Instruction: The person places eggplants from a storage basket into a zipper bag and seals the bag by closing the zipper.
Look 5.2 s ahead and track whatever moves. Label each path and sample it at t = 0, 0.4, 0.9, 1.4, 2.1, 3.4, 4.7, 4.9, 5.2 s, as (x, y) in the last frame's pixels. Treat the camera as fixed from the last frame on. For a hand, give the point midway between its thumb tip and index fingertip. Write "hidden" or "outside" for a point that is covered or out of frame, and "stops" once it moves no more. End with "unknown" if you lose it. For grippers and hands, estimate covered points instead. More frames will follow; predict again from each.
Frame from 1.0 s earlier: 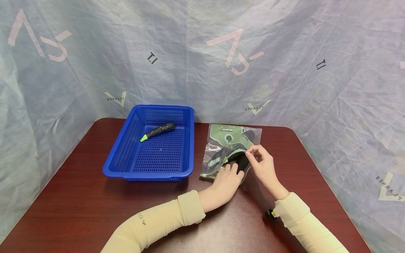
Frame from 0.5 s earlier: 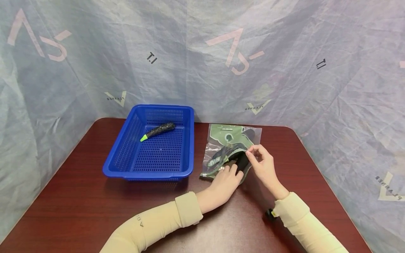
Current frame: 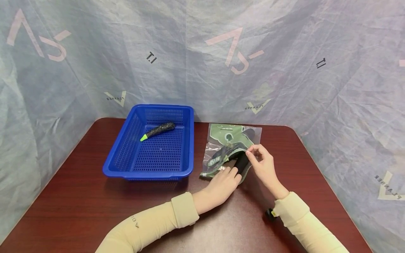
left hand: (237, 180) (240, 176) (243, 172) (244, 170) (241, 174) (234, 170) (204, 130) (198, 125) (189, 123)

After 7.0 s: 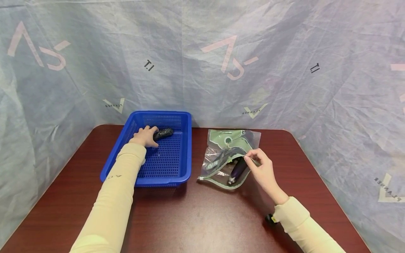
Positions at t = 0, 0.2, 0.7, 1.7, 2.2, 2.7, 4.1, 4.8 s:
dark mottled eggplant with green stem: (158, 135) (158, 135) (158, 135) (158, 135) (156, 129) (156, 120) (170, 118) (192, 136)
left hand: (158, 138) (158, 138) (159, 136) (158, 134) (157, 128) (157, 117) (169, 118) (188, 137)

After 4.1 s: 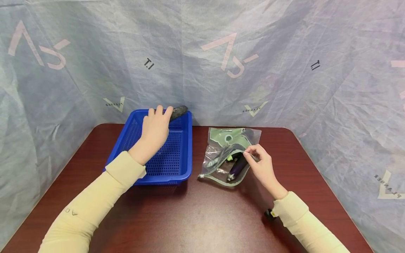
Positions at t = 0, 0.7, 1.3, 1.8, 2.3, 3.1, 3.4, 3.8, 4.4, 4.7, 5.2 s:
dark mottled eggplant with green stem: (170, 116) (192, 134) (209, 148) (214, 164) (220, 169) (222, 175) (223, 175) stops
left hand: (169, 116) (188, 135) (204, 149) (214, 162) (224, 169) (234, 177) (234, 176) (233, 175) (234, 176) (232, 181) (221, 188)

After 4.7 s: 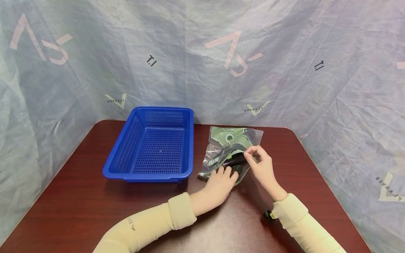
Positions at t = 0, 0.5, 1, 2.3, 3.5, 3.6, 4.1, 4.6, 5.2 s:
dark mottled eggplant with green stem: (227, 176) (227, 177) (227, 176) (236, 172) (242, 164) (242, 164) (245, 162) (246, 162) (252, 166)
left hand: (233, 180) (222, 187) (218, 190) (231, 183) (241, 176) (243, 175) (244, 172) (238, 173) (214, 171)

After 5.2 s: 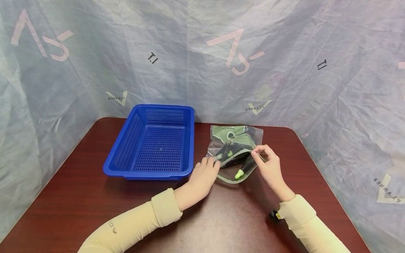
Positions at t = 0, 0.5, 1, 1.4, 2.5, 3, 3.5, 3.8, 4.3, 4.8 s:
left hand: (214, 170) (211, 176) (213, 176) (215, 174) (215, 172) (212, 170) (223, 172) (222, 172) (218, 173) (216, 173)
right hand: (254, 153) (263, 156) (261, 162) (245, 167) (222, 172) (231, 173) (230, 174) (230, 174) (232, 175) (240, 175)

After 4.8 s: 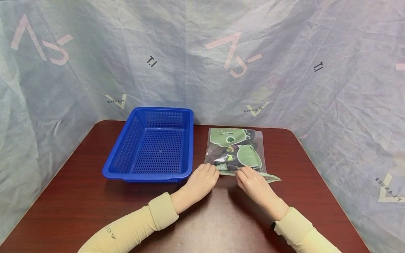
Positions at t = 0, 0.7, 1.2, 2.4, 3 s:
left hand: (215, 174) (223, 176) (230, 176) (225, 178) (223, 179)
right hand: (239, 176) (242, 176) (242, 177) (264, 180) (272, 180)

